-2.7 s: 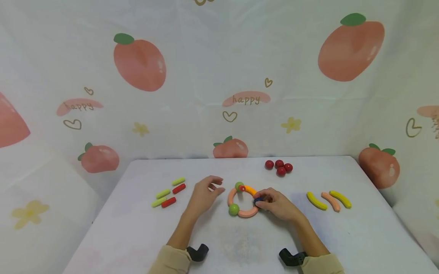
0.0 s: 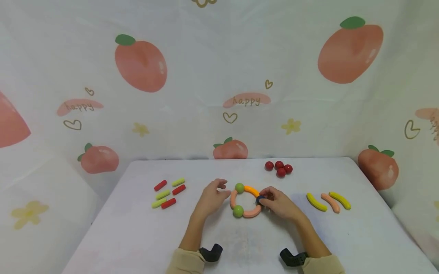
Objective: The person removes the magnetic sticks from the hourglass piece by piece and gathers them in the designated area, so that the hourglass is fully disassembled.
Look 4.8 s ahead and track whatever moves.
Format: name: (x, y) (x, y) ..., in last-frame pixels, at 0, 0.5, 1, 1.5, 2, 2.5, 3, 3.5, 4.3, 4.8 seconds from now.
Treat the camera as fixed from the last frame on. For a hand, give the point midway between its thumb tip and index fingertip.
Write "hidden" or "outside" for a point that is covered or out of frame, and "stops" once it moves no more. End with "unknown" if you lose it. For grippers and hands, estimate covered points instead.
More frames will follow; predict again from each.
dark blue magnetic ball: (261, 200) (261, 200) (263, 199) (268, 197) (286, 180) (267, 176) stops
curved orange magnetic stick: (252, 190) (252, 191) (253, 191) (254, 192) (258, 199) (260, 203) (259, 204) (258, 204) (306, 210) (311, 213)
green magnetic ball: (239, 188) (240, 188) (240, 188) (242, 188) (246, 192) (248, 195) stops
curved pink magnetic stick: (253, 213) (252, 215) (253, 215) (255, 217) (252, 223) (253, 226) (250, 226) stops
left hand: (226, 188) (236, 195) (236, 195) (237, 196) (237, 198) (238, 203) stops
right hand: (258, 200) (255, 203) (258, 205) (263, 199) (283, 182) (264, 178) (255, 194) (251, 201) (302, 215) (274, 208)

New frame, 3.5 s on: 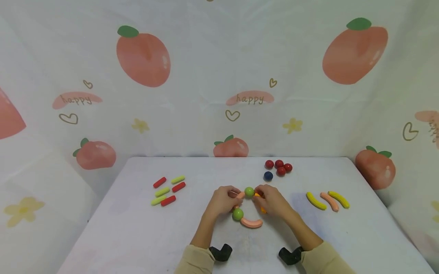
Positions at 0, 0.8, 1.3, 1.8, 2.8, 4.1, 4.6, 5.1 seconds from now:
curved orange magnetic stick: (260, 202) (307, 208) (311, 210) (316, 212) stops
green magnetic ball: (249, 193) (250, 194) (251, 195) (250, 194) (278, 179) stops
curved pink magnetic stick: (240, 196) (240, 197) (241, 198) (241, 197) (239, 197) (273, 184) (295, 199) (296, 200)
green magnetic ball: (237, 214) (237, 214) (236, 214) (236, 214) (235, 217) (244, 204) stops
left hand: (240, 199) (241, 200) (241, 200) (241, 200) (240, 199) (243, 205) stops
right hand: (253, 199) (303, 213) (275, 206) (245, 196) (275, 180) (272, 186) (295, 201) (261, 215)

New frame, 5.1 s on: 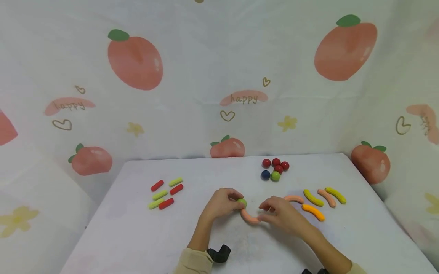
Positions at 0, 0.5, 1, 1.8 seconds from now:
green magnetic ball: (242, 203) (241, 201) (239, 181) (258, 169)
curved pink magnetic stick: (248, 218) (245, 215) (278, 219) (295, 220)
left hand: (243, 204) (241, 199) (239, 180) (257, 168)
right hand: (258, 214) (243, 225) (275, 223) (296, 227)

